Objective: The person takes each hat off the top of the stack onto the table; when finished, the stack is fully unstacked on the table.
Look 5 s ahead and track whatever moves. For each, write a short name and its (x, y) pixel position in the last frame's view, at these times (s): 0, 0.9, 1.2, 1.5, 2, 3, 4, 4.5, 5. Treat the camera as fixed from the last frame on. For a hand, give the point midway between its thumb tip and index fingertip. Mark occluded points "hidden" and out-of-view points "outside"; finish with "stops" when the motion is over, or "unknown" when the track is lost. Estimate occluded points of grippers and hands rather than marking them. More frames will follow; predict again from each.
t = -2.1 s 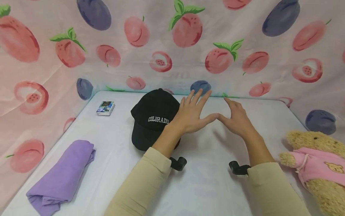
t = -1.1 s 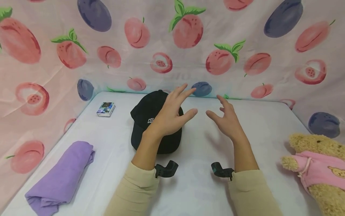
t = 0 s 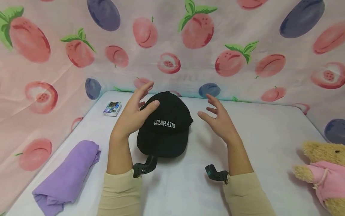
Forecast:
black cap with COLORADO lettering: (165, 123) (165, 123) (161, 124) (162, 123) (164, 123) (167, 120) (178, 118) (184, 117) (191, 115)
left hand: (157, 93) (149, 107) (146, 112) (146, 114) (148, 115) (150, 110) (160, 107) (165, 106) (170, 105)
right hand: (203, 102) (190, 111) (188, 115) (185, 119) (185, 119) (189, 114) (198, 111) (204, 109) (211, 104)

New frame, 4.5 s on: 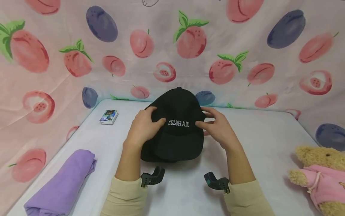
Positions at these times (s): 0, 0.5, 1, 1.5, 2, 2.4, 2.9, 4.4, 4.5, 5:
black cap with COLORADO lettering: (178, 123) (184, 121) (192, 120) (201, 120) (207, 119) (214, 120) (220, 121) (225, 129) stops
left hand: (161, 113) (166, 112) (174, 111) (183, 112) (190, 111) (196, 113) (202, 113) (209, 126) (208, 126) (207, 128)
right hand: (198, 115) (205, 111) (213, 109) (222, 107) (228, 106) (233, 107) (239, 108) (242, 119) stops

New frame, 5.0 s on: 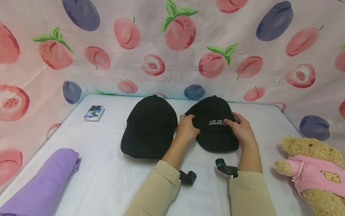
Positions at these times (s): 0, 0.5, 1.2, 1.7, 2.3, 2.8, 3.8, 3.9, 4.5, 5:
black cap with COLORADO lettering: (214, 122) (214, 122) (214, 122) (215, 122) (218, 120) (219, 119) (221, 118) (222, 118) (224, 117) (230, 116)
left hand: (197, 123) (198, 124) (199, 124) (200, 120) (198, 111) (193, 105) (163, 99) (160, 99) (151, 100) (145, 106)
right hand: (229, 115) (223, 119) (223, 120) (224, 120) (227, 120) (229, 119) (231, 120) (232, 120) (236, 119) (241, 118)

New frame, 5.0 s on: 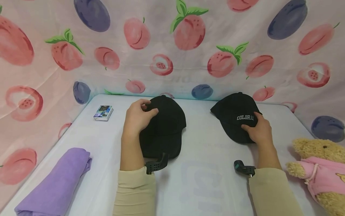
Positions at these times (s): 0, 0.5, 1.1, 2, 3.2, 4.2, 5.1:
black cap with COLORADO lettering: (239, 116) (243, 117) (247, 117) (256, 116) (267, 115) (270, 115) (274, 114)
left hand: (155, 106) (149, 111) (142, 115) (143, 120) stops
right hand: (251, 118) (255, 119) (259, 120) (269, 120) (281, 120) (285, 120) (286, 116)

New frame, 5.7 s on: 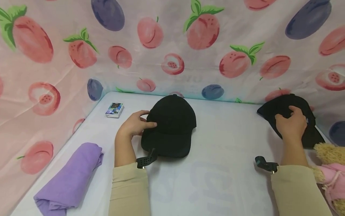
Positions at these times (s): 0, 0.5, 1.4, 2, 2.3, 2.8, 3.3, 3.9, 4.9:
plain black cap: (169, 125) (169, 125) (169, 125) (169, 125) (169, 125) (169, 126) (170, 126) (170, 125) (178, 115)
left hand: (154, 118) (154, 118) (154, 118) (154, 118) (155, 118) (155, 119) (155, 118) (155, 118) (160, 108)
right hand: (287, 110) (260, 104) (230, 99) (208, 106) (200, 113) (192, 121) (189, 121) (190, 120) (199, 107)

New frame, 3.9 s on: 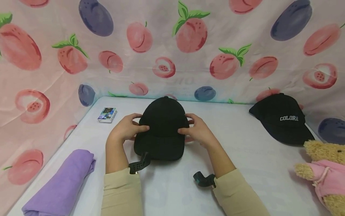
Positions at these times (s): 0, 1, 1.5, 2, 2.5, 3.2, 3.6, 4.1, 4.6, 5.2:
plain black cap: (162, 128) (169, 117) (174, 114) (178, 112) (185, 109) (198, 110) (202, 111) (204, 113) stops
left hand: (147, 121) (152, 111) (156, 107) (159, 106) (166, 105) (179, 106) (183, 108) (184, 107) (186, 108) (187, 108)
right hand: (182, 122) (190, 109) (195, 106) (200, 104) (208, 102) (219, 102) (223, 103) (225, 106) stops

